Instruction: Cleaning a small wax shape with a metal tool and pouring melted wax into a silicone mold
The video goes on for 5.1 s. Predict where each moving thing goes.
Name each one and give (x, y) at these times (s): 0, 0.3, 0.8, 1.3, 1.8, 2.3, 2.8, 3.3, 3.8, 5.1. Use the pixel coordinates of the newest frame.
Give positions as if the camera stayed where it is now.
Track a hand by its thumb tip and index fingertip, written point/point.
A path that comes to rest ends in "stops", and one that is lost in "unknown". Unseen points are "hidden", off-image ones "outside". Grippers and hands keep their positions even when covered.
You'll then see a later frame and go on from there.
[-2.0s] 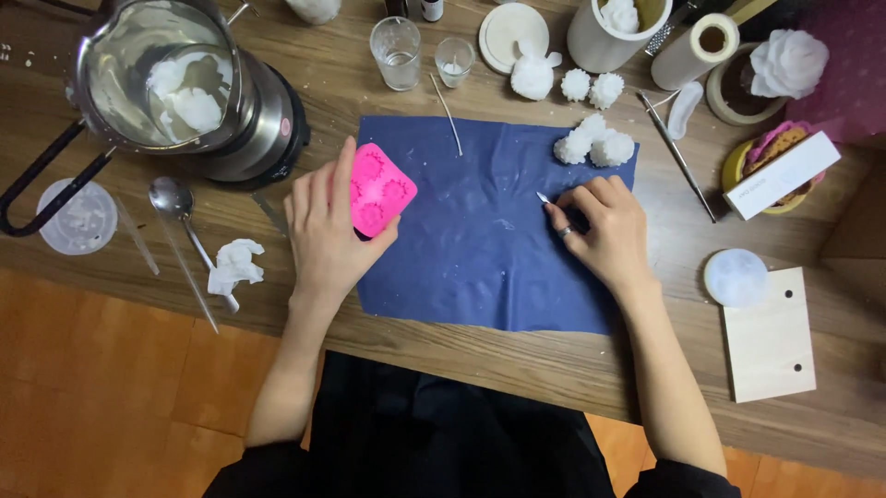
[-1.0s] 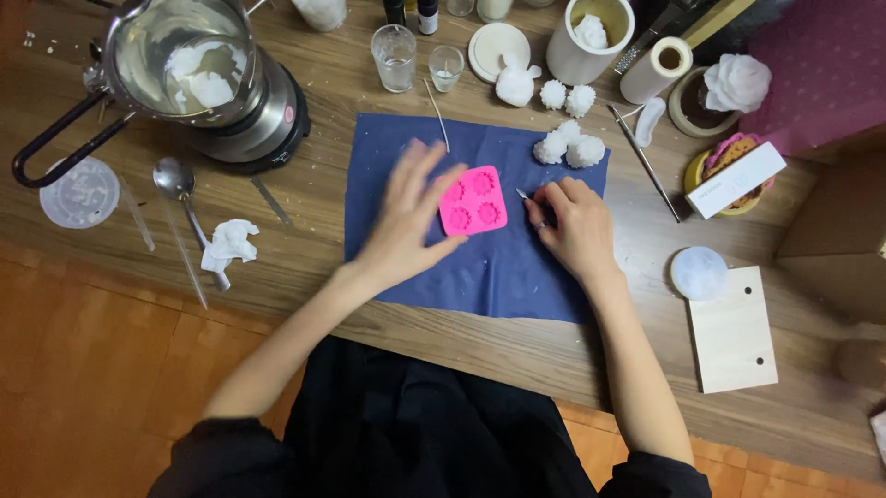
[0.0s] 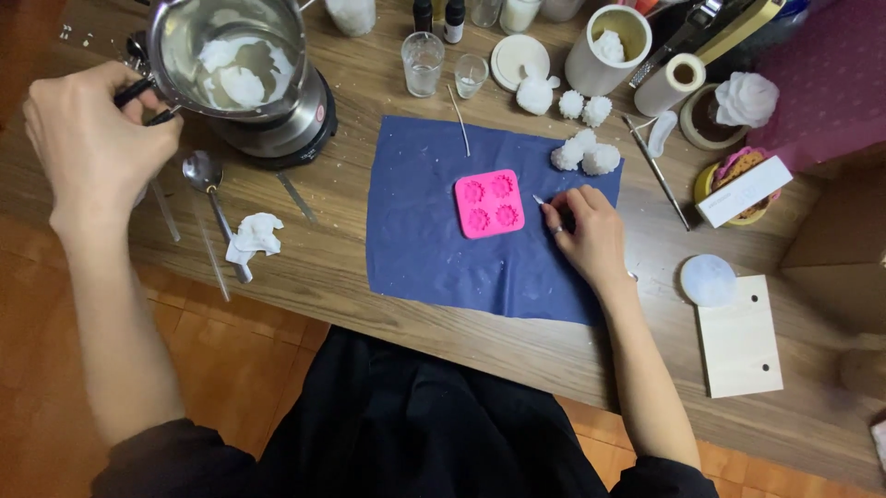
steel melting pot with black handle: (228, 53) (316, 69) (451, 111) (481, 130) (487, 131) stops
thin metal carving tool: (543, 203) (543, 205) (558, 206) (592, 178) (544, 155) (538, 163) (550, 169) (536, 170) stops
left hand: (148, 110)/(152, 118) (234, 115)/(240, 92) (375, 143)/(364, 145) (412, 153)/(407, 143) (414, 143)/(415, 142) (411, 136)/(416, 136) (413, 138)/(423, 139) stops
right hand: (549, 208)/(558, 212) (550, 211)/(559, 212) (573, 217)/(583, 218) (602, 192)/(603, 182) (571, 157)/(572, 153) (573, 157)/(571, 172) (577, 168)/(572, 169) (559, 170)/(556, 168) (570, 164)/(563, 174) (586, 164)/(579, 186)

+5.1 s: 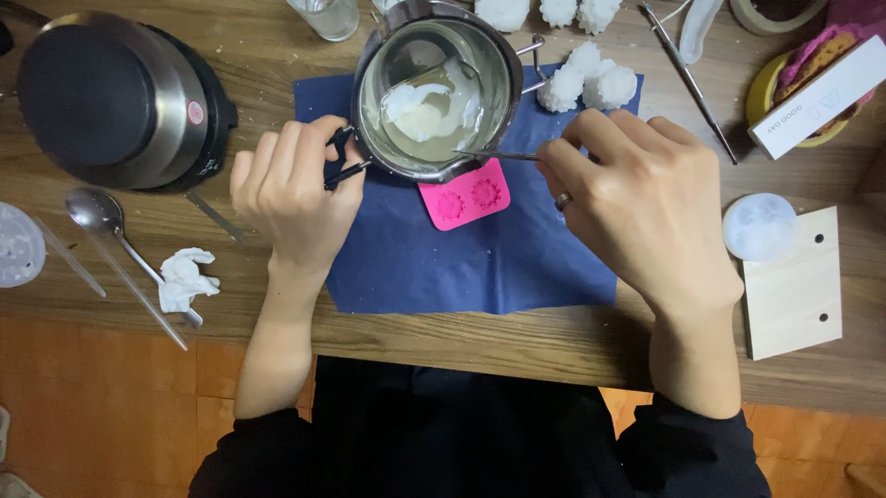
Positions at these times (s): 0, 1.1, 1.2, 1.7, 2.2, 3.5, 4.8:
steel melting pot with black handle: (436, 91) (452, 85) (453, 86) stops
thin metal carving tool: (515, 156) (536, 126) (536, 125) (541, 123) (543, 121) stops
left hand: (326, 137)/(341, 133) (338, 121)/(355, 118) (338, 121)/(356, 118) (344, 114)/(358, 114) (341, 118)/(360, 111) stops
right hand: (582, 138)/(573, 177) (610, 121)/(589, 145) (611, 118)/(592, 144) (621, 120)/(597, 142) (619, 111)/(601, 136) (629, 118)/(600, 134) (623, 112)/(600, 131)

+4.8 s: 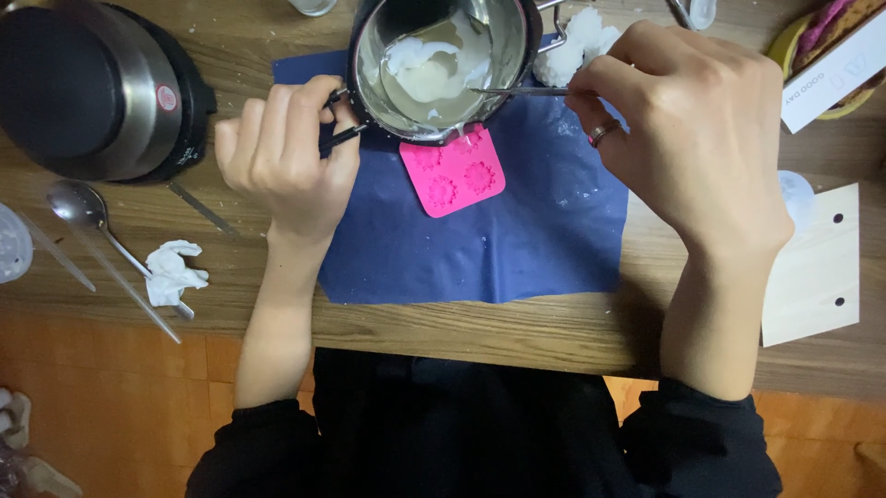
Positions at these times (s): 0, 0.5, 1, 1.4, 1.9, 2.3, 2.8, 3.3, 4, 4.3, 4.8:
right hand: (624, 85)/(599, 108) (621, 76)/(604, 99) (634, 87)/(605, 107) (619, 77)/(605, 103) (607, 73)/(599, 97) (609, 66)/(597, 90) (606, 62)/(600, 86) (599, 69)/(591, 98) (591, 77)/(582, 105) (588, 78)/(584, 105) (598, 73)/(592, 103)

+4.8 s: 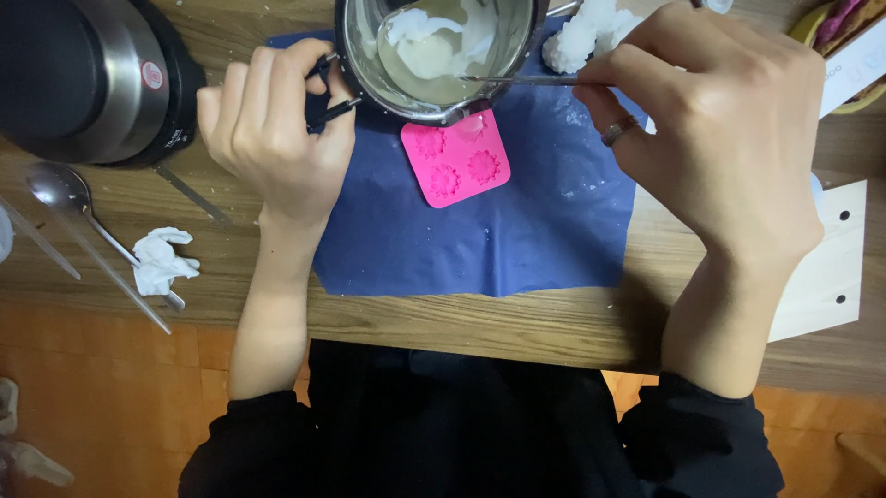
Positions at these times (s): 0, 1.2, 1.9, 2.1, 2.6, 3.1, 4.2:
steel melting pot with black handle: (440, 36) (420, 37) stops
thin metal carving tool: (540, 80) (549, 131) (550, 130) (550, 130) (551, 130) (555, 125) (554, 109)
left hand: (312, 67)/(330, 58) (308, 53)/(312, 54) stops
right hand: (615, 59)/(608, 91) (611, 115)/(606, 131) (620, 119)/(606, 141) (618, 118)/(607, 137) (618, 119)/(606, 134) (620, 111)/(612, 129) (620, 96)/(612, 117)

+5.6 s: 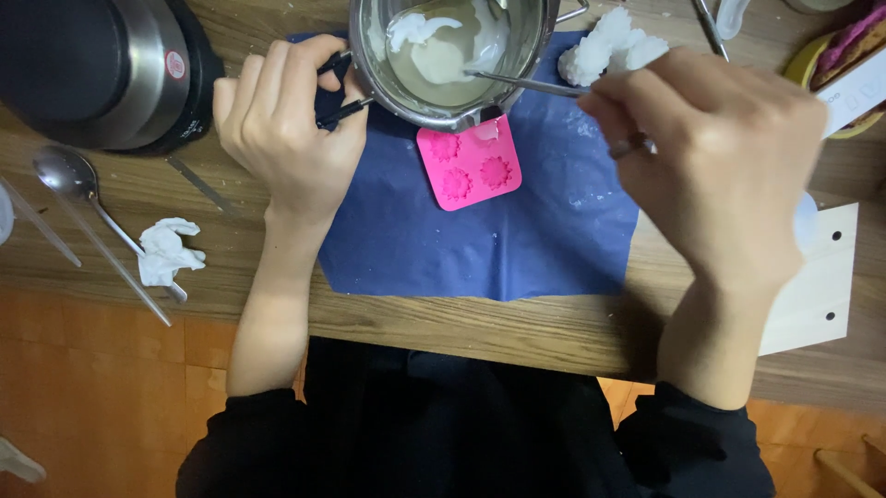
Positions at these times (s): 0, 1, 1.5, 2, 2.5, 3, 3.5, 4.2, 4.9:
steel melting pot with black handle: (453, 41) (442, 37) (440, 38) (439, 38) (409, 49) (401, 48) (403, 49) (412, 54) (411, 55)
thin metal carving tool: (543, 86) (563, 116) (557, 113) (555, 112) (566, 123) (563, 116) (580, 111) (515, 101) (504, 99)
left hand: (333, 60)/(343, 56) (334, 55)/(335, 51) (329, 53)/(333, 49) (325, 57)/(331, 51) (296, 76)/(304, 71) (294, 73)/(298, 71) (294, 73)/(299, 71) (289, 79)/(304, 76) (281, 85)/(301, 77)
right hand: (597, 58)/(629, 113) (634, 99)/(628, 138) (623, 90)/(623, 133) (626, 90)/(626, 134) (607, 107)/(637, 134) (618, 99)/(620, 120) (633, 91)/(636, 117) (557, 75)/(582, 122) (539, 73)/(556, 99)

